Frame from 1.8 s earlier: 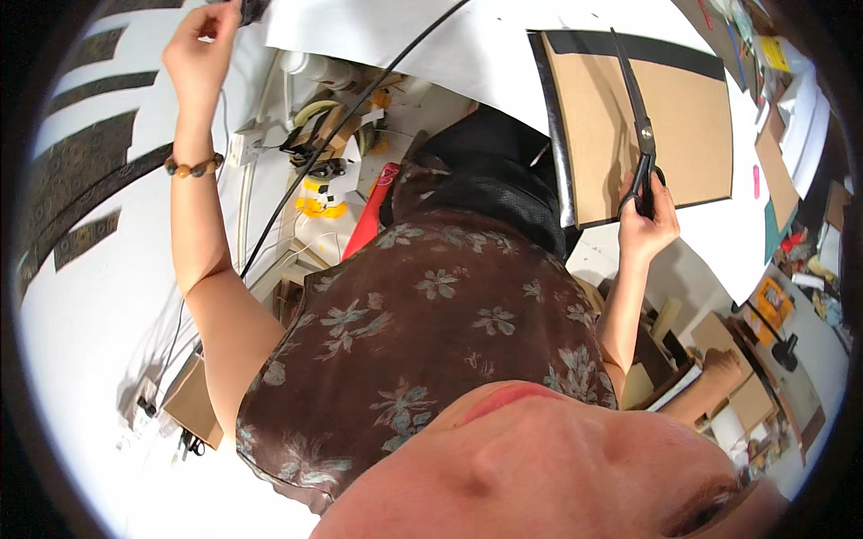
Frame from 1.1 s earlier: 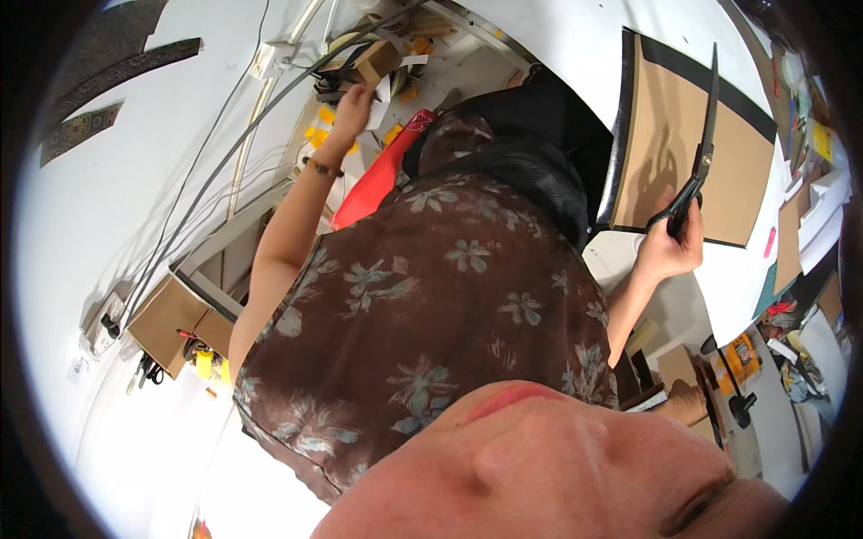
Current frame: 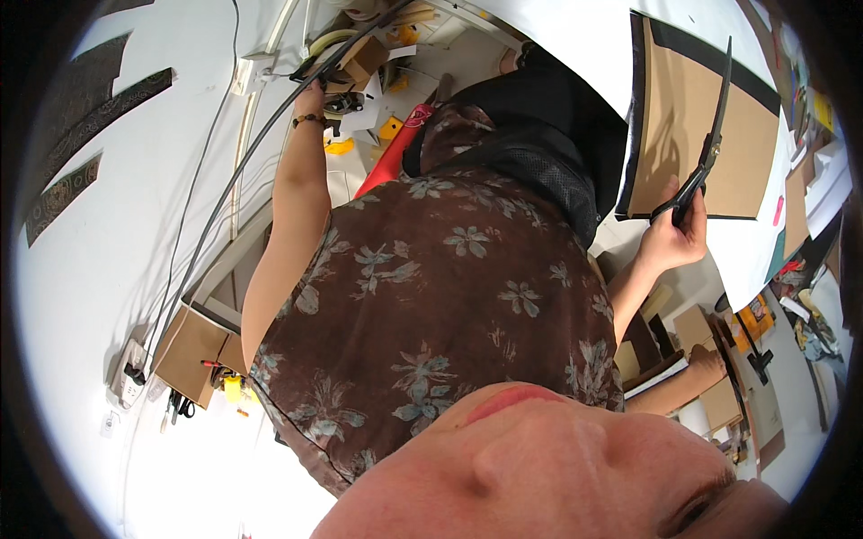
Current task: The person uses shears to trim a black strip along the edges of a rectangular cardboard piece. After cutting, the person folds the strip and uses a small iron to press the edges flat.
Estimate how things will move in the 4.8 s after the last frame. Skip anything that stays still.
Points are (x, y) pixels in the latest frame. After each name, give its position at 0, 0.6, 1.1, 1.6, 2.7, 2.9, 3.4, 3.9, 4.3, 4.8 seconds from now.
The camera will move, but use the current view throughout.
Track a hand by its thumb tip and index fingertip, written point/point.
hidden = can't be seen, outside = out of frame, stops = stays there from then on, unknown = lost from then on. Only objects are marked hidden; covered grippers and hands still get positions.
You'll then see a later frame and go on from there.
large black-handled shears: (709, 151) (709, 149) (709, 152) (709, 153) (717, 149) (723, 117) (717, 71) (705, 92) hidden hidden
black-edged cardboard panel: (704, 124) (704, 124) (704, 124) (704, 124) (704, 124) (704, 124) (704, 124) (696, 148) (666, 132) (664, 130)
left hand: (323, 87)/(322, 88) (324, 83)/(322, 86) (322, 81)/(320, 83) (327, 84)/(324, 87) (309, 80)/(312, 94) (320, 81)/(317, 91) (633, 43)/(646, 12) (618, 50)/(632, 35) (624, 180)/(660, 152) (616, 174)/(643, 156)
right hand: (672, 179)/(690, 183) (672, 180)/(690, 185) (672, 182)/(689, 186) (672, 182)/(689, 186) (680, 181)/(698, 185) (694, 157)/(713, 159) (709, 94)/(719, 84) (706, 93)/(713, 85) (698, 73)/(701, 72) (692, 66)/(694, 66)

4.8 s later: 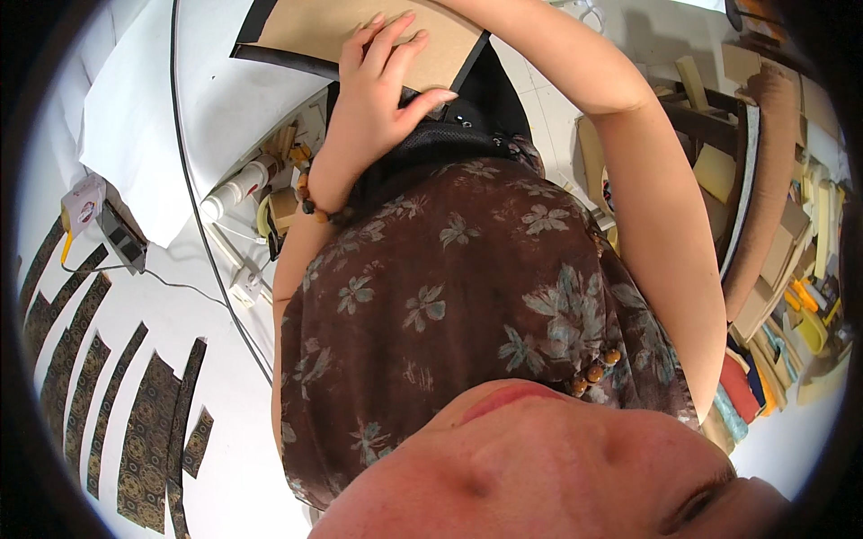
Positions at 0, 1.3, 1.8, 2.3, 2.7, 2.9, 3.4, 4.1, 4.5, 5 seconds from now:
large black-handled shears: hidden hidden hidden hidden outside (594, 72) (512, 107) (492, 113) (491, 113) (516, 114)
black-edged cardboard panel: (371, 20) (413, 77) stops
left hand: (437, 83)/(424, 42) (231, 57)/(230, 60) (233, 56)/(230, 57) (219, 61)/(218, 61) (394, 118)/(359, 103) (457, 134)/(423, 112) (444, 116)/(429, 112) (444, 118)/(430, 116) (443, 116)/(428, 114) (437, 113)/(414, 113)

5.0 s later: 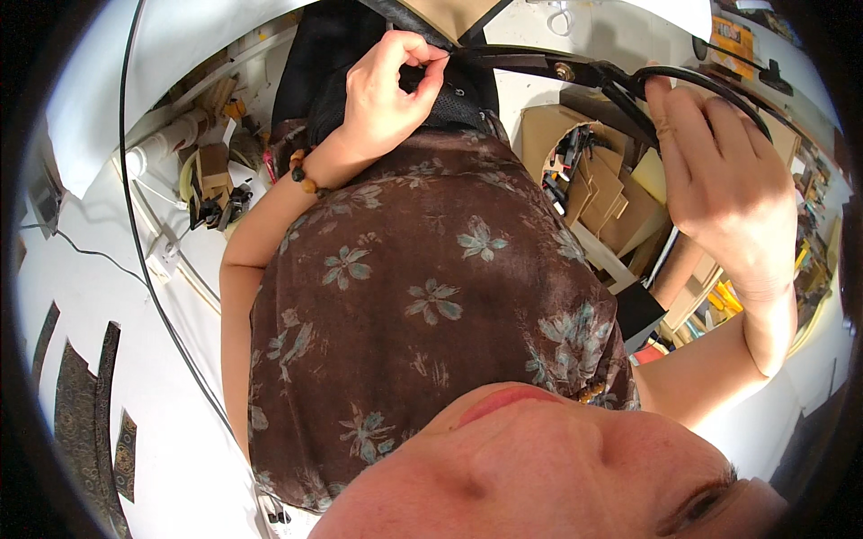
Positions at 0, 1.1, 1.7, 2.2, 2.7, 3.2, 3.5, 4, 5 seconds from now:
large black-handled shears: (562, 69) (547, 69) (665, 34) outside outside (436, 26) (427, 41) (433, 45) (579, 14)
small black strip offcut: hidden hidden (333, 38) (216, 138) (221, 119) (230, 87) (243, 56) hidden hidden
left hand: (438, 59)/(421, 51) (443, 63)/(431, 57) (331, 46)/(328, 30) (190, 149)/(202, 142) (192, 204)/(199, 205) (223, 99)/(226, 90) (268, 64)/(230, 56) (208, 71)/(205, 77) (217, 228)/(208, 225)
right hand: (705, 164)/(663, 80) (681, 150)/(644, 79) (761, 139)/(750, 94) (626, 38)/(644, 27) (544, 51)/(541, 15) (508, 67)/(497, 33) (499, 75)/(493, 41) (502, 87)/(502, 53) (553, 54)/(572, 39)

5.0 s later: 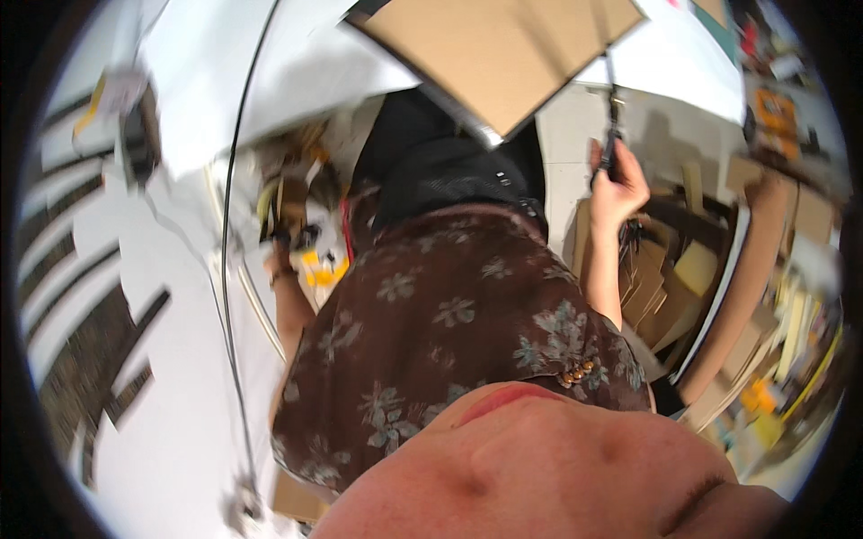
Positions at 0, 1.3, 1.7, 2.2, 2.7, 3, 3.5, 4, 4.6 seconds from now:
large black-handled shears: (615, 108) (598, 60) (552, 46) (689, 183) (681, 158) (677, 155) (675, 143) (670, 133) (677, 143)
black-edged cardboard panel: (496, 47) (484, 29) (489, 9) (765, 49) outside outside outside outside outside
left hand: (294, 251)/(286, 246) outside outside unknown
right hand: (593, 147)/(608, 132) (529, 70)/(553, 82) (511, 81)/(533, 84) (640, 242)/(655, 194) (627, 230)/(648, 188) (623, 226)/(642, 185) (622, 211)/(640, 175) (616, 205)/(635, 166) (626, 191)/(637, 158)

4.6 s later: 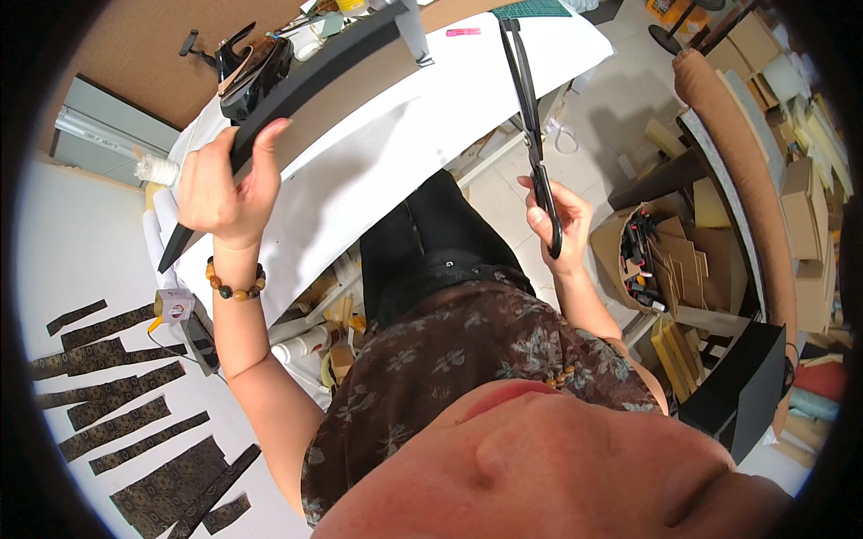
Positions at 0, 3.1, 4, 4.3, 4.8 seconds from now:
large black-handled shears: (533, 144) (482, 136) (428, 50) (485, 65) (485, 65)
black-edged cardboard panel: (324, 97) (343, 171) stops
left hand: (281, 118)/(236, 130) (321, 225)/(326, 225) (355, 379)/(363, 385) (353, 391)/(354, 393) (352, 381)/(361, 390)
right hand: (522, 211)/(521, 182) (506, 174)/(509, 157) (468, 73)/(468, 57) (381, 180)/(370, 167) (350, 174)/(341, 161)

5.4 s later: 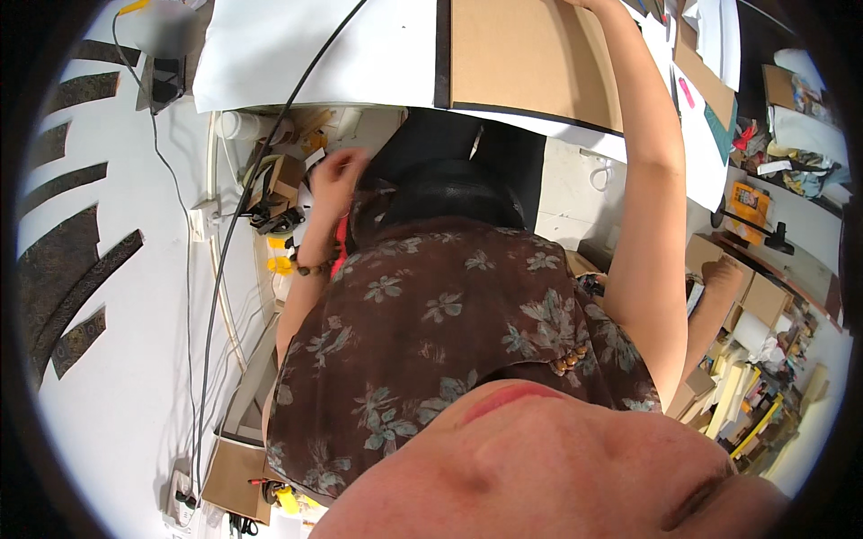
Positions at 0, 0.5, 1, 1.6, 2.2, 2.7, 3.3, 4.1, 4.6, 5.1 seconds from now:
black-edged cardboard panel: (533, 51) (538, 74) (673, 66) (685, 201) (664, 219) (664, 245) (454, 297) (477, 254) (478, 204) (452, 223)
left hand: (363, 160)/(364, 158) (469, 115)/(494, 134) outside (109, 168)/(178, 76) (116, 274)/(163, 162) (154, 357)/(181, 238) (354, 298)/(303, 340) (447, 222)/(424, 254) (416, 200)/(391, 214) (381, 213)/(366, 229)
right hand: outside (524, 5)/outside unknown

